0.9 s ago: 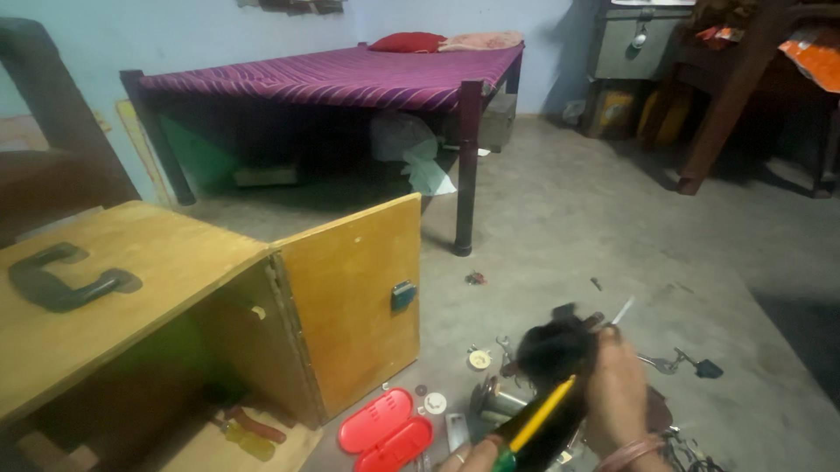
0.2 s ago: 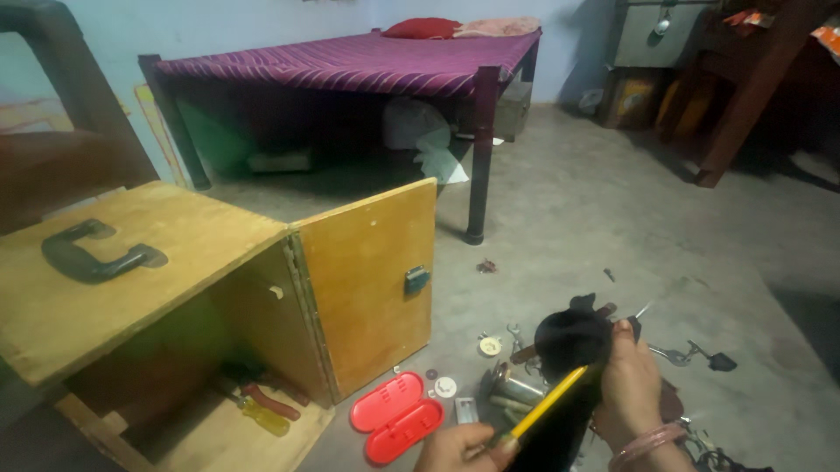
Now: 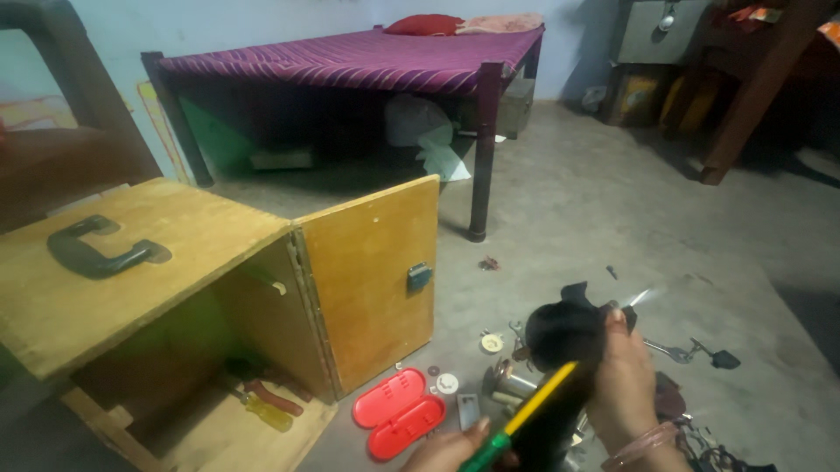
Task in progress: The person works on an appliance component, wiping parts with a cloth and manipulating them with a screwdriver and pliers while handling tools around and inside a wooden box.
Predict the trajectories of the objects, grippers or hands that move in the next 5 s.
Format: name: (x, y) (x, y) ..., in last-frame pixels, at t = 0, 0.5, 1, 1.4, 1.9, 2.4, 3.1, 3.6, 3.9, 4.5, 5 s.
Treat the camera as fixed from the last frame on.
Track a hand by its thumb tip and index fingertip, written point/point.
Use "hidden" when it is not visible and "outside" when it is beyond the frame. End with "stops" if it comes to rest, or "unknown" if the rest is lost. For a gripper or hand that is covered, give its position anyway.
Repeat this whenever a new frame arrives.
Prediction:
long yellow screwdriver with green handle: (547, 389) (530, 380) (546, 359) (541, 364) (554, 341) (564, 354) (581, 324) (596, 367) (560, 359) (572, 312) (494, 356)
black cloth: (562, 361) (544, 401) (505, 424) (559, 391) (501, 401) (559, 396) (531, 404) (585, 402) (550, 405) (520, 403) (538, 424)
left hand: (488, 421)/(501, 446) (493, 415)/(472, 399) (484, 409)/(478, 385) (502, 394)/(497, 398) (488, 398)/(487, 413) (496, 402)/(488, 396) (498, 400)/(497, 411) (505, 408)/(502, 409) (497, 404)/(485, 407) (482, 390)/(467, 368) (463, 383)/(473, 348)
right hand: (620, 315)/(596, 316) (579, 333)/(560, 349) (522, 359)/(505, 370) (620, 304)/(593, 318) (520, 356)/(508, 369) (609, 313)/(591, 321) (571, 326)/(566, 354) (695, 306)/(659, 312) (597, 318)/(574, 340) (514, 360)/(522, 343) (542, 360)/(532, 343)

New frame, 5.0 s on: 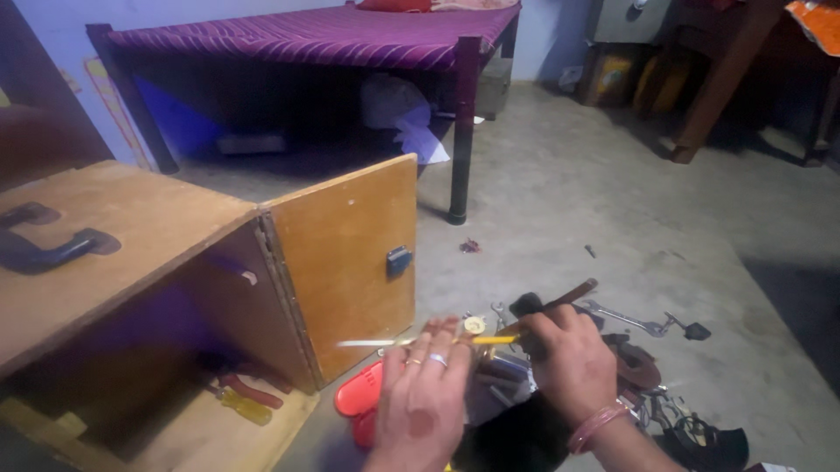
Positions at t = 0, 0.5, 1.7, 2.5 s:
long yellow screwdriver with green handle: (483, 340) (458, 368) (463, 366) (456, 370)
black cloth: (528, 406) (517, 397) (531, 382) (501, 383)
left hand: (452, 369)/(462, 333) (444, 386)/(443, 380) (450, 382)/(453, 371) (451, 385)/(443, 383)
right hand: (531, 342)/(521, 325) (524, 362)/(506, 326) (549, 342)/(537, 308) (513, 357)/(501, 324)

